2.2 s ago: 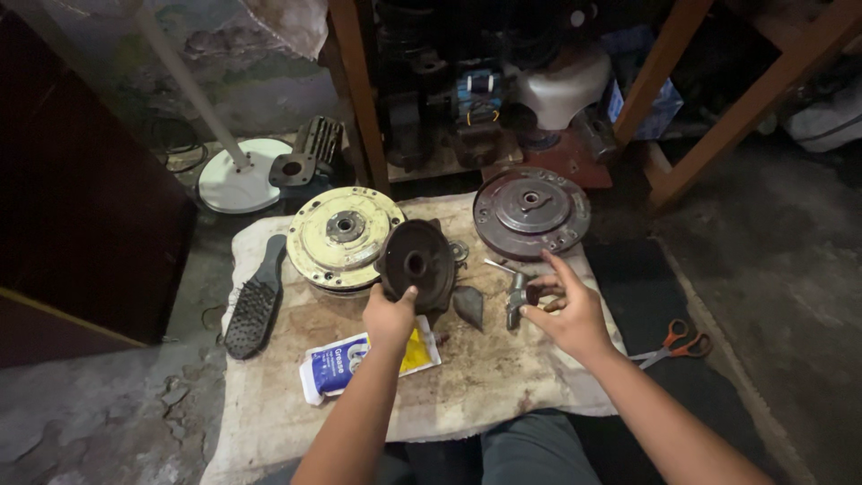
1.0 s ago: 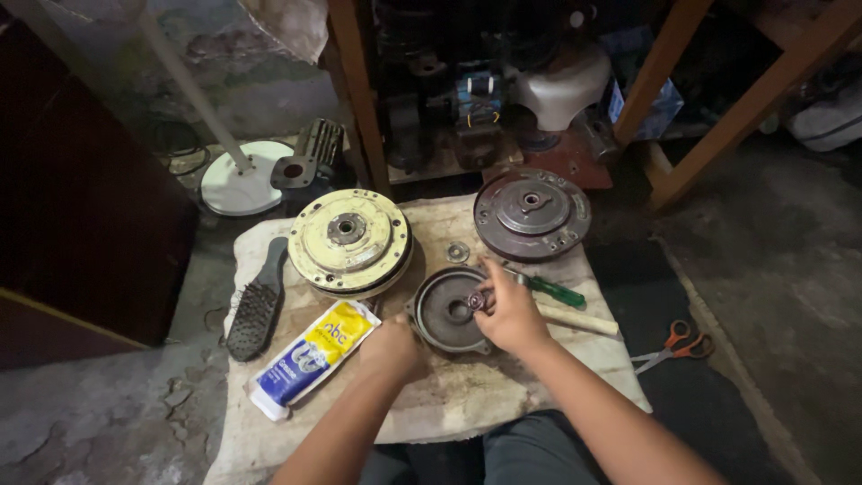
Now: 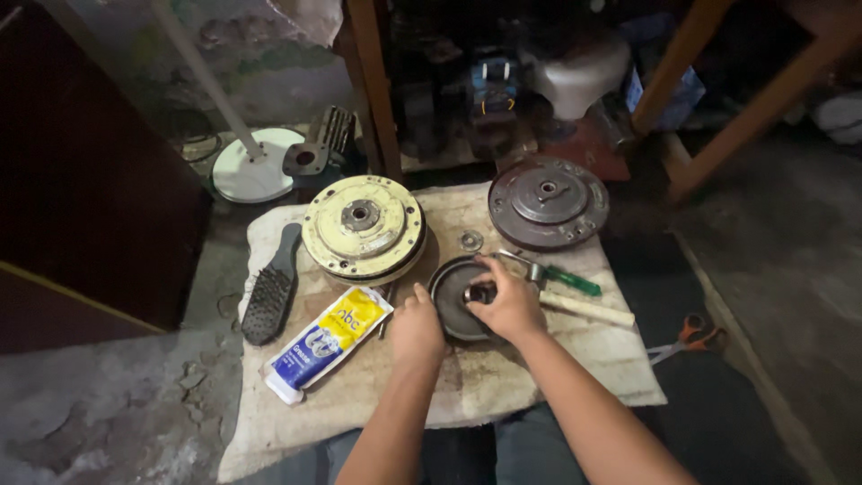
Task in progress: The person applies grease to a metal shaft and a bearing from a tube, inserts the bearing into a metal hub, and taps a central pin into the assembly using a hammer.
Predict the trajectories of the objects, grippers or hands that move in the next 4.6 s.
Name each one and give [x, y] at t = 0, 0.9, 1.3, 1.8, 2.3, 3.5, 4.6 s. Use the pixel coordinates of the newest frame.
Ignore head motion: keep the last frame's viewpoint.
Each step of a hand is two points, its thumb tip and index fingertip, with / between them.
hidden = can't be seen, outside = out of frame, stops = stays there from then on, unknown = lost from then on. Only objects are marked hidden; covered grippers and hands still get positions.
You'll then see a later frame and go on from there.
left hand: [434, 334]/[414, 284] [439, 342]/[414, 285] [440, 343]/[414, 284] [439, 340]/[413, 283] [440, 344]/[413, 285] [425, 312]/[412, 285] [433, 330]/[412, 284]
right hand: [471, 306]/[479, 259] [470, 306]/[478, 260] [469, 309]/[476, 262] [481, 291]/[482, 259] [476, 292]/[479, 265] [503, 317]/[475, 292] [517, 328]/[466, 299]

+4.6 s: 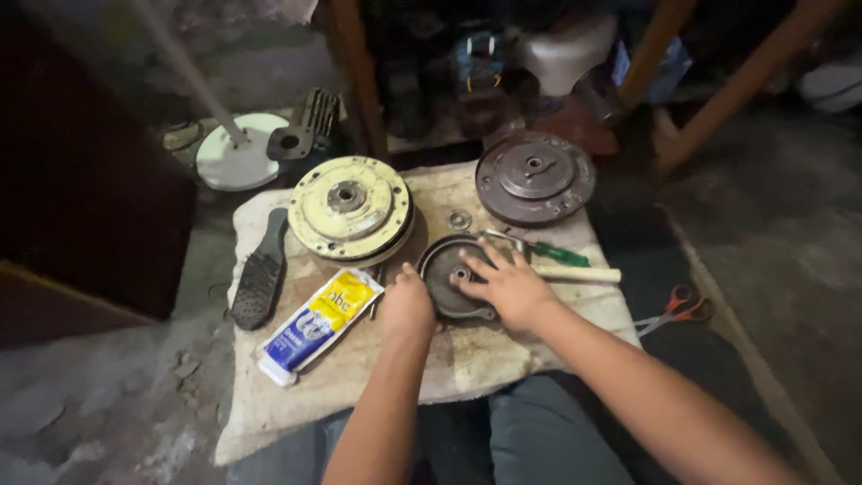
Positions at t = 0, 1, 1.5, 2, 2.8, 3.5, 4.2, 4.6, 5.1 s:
hammer with pale wooden handle: [563, 273] [489, 256] [528, 196] [526, 193] [563, 226] [495, 266] [484, 275] [464, 292] [488, 247]
left hand: [424, 314]/[401, 270] [431, 326]/[408, 282] [415, 299]/[408, 283] [422, 311]/[411, 285] [414, 296]/[412, 285] [420, 307]/[412, 286] [423, 310]/[412, 289] [427, 321]/[412, 291] [414, 299]/[408, 285]
right hand: [505, 307]/[454, 281] [492, 278]/[510, 227] [533, 232]/[555, 194] [540, 230]/[554, 193] [551, 256]/[531, 247] [509, 283]/[511, 260] [507, 298]/[505, 291] [503, 287]/[486, 280] [536, 275]/[519, 259]

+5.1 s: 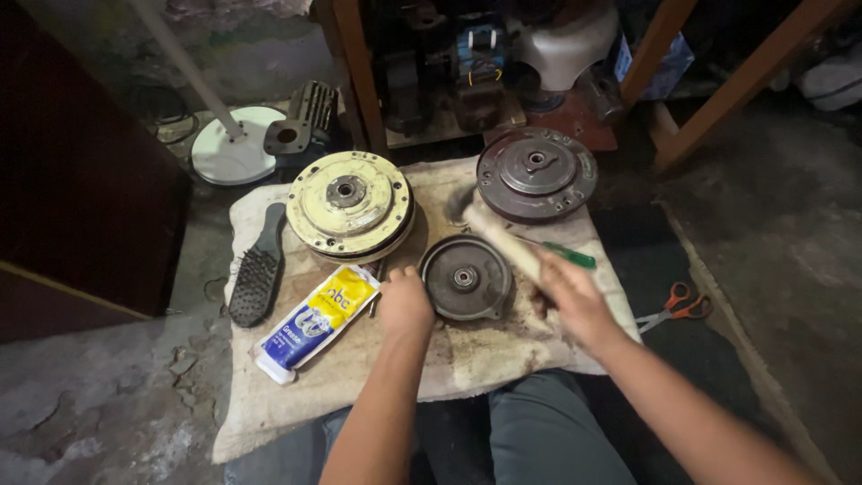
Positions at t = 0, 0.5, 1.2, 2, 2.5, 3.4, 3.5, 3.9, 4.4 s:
dark round metal hub: [465, 278] [464, 279] [464, 278] [469, 276] [471, 246] [463, 225] [466, 226] [461, 229] [456, 235]
hammer with pale wooden handle: [501, 241] [514, 278] [551, 283] [559, 264] stops
left hand: [416, 291]/[410, 277] [417, 292]/[412, 277] [430, 318]/[412, 279] [433, 316]/[410, 278] [414, 295]/[410, 279] [464, 201]/[438, 194] [472, 195]/[452, 188] [457, 210]/[450, 199] [456, 212]/[438, 194]
right hand: [543, 268]/[525, 252] [547, 280]/[544, 295] [560, 300]/[567, 261] [506, 272]/[517, 268] [483, 227]/[500, 215] [463, 204]/[463, 190] [459, 212]/[458, 200] [452, 222]/[449, 210] [447, 232]/[448, 211]

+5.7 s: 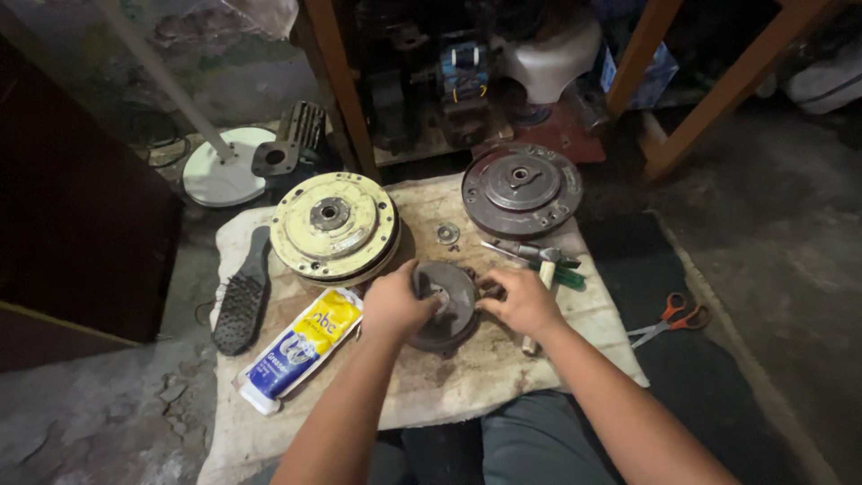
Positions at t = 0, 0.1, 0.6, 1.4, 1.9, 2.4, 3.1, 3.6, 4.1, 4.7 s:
round metal retaining washer: [447, 234] [447, 234] [445, 236] [429, 252] [439, 301] stops
left hand: [443, 310]/[412, 269] [445, 340]/[413, 268] [440, 355]/[415, 269] stops
right hand: [477, 306]/[481, 283] [477, 308]/[481, 285] [451, 250]/[444, 223] [429, 261]/[429, 249] [462, 319]/[448, 281] [463, 317]/[447, 283] [456, 320]/[443, 283] [445, 318]/[435, 287] stops

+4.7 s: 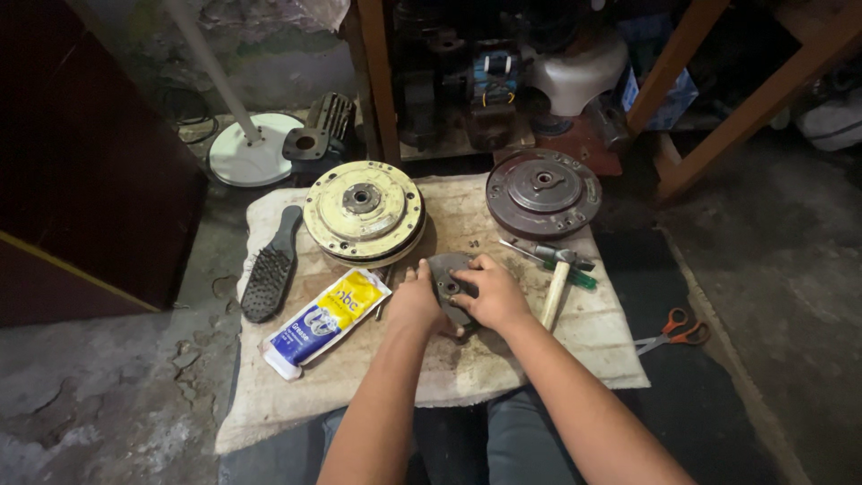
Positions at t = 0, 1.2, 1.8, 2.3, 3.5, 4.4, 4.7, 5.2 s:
small dark screw: [471, 242] [473, 242] [461, 274] [456, 279] [453, 277] hidden hidden hidden
right hand: [454, 302]/[454, 273] [477, 246]/[475, 239] [465, 279]/[462, 268] [460, 283]/[459, 275] [456, 282]/[457, 269] [455, 278]/[461, 269] [456, 278]/[465, 280] [450, 270]/[472, 284]

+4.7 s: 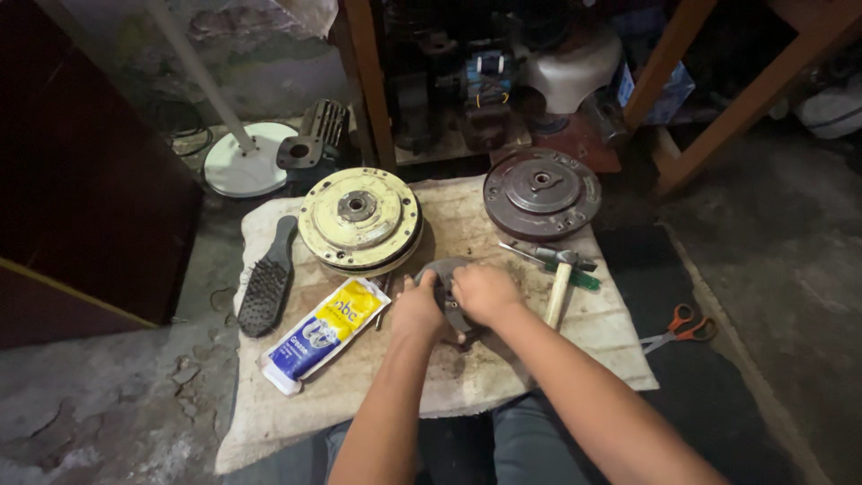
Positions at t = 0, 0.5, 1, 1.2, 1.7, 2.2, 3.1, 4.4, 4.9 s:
right hand: [457, 284]/[466, 286] [451, 276]/[473, 290] [463, 292]/[457, 280] [463, 289]/[461, 279] [456, 286]/[466, 274] [455, 286]/[465, 279] [468, 282]/[465, 276] [508, 262]/[504, 249] [478, 256]/[470, 251]

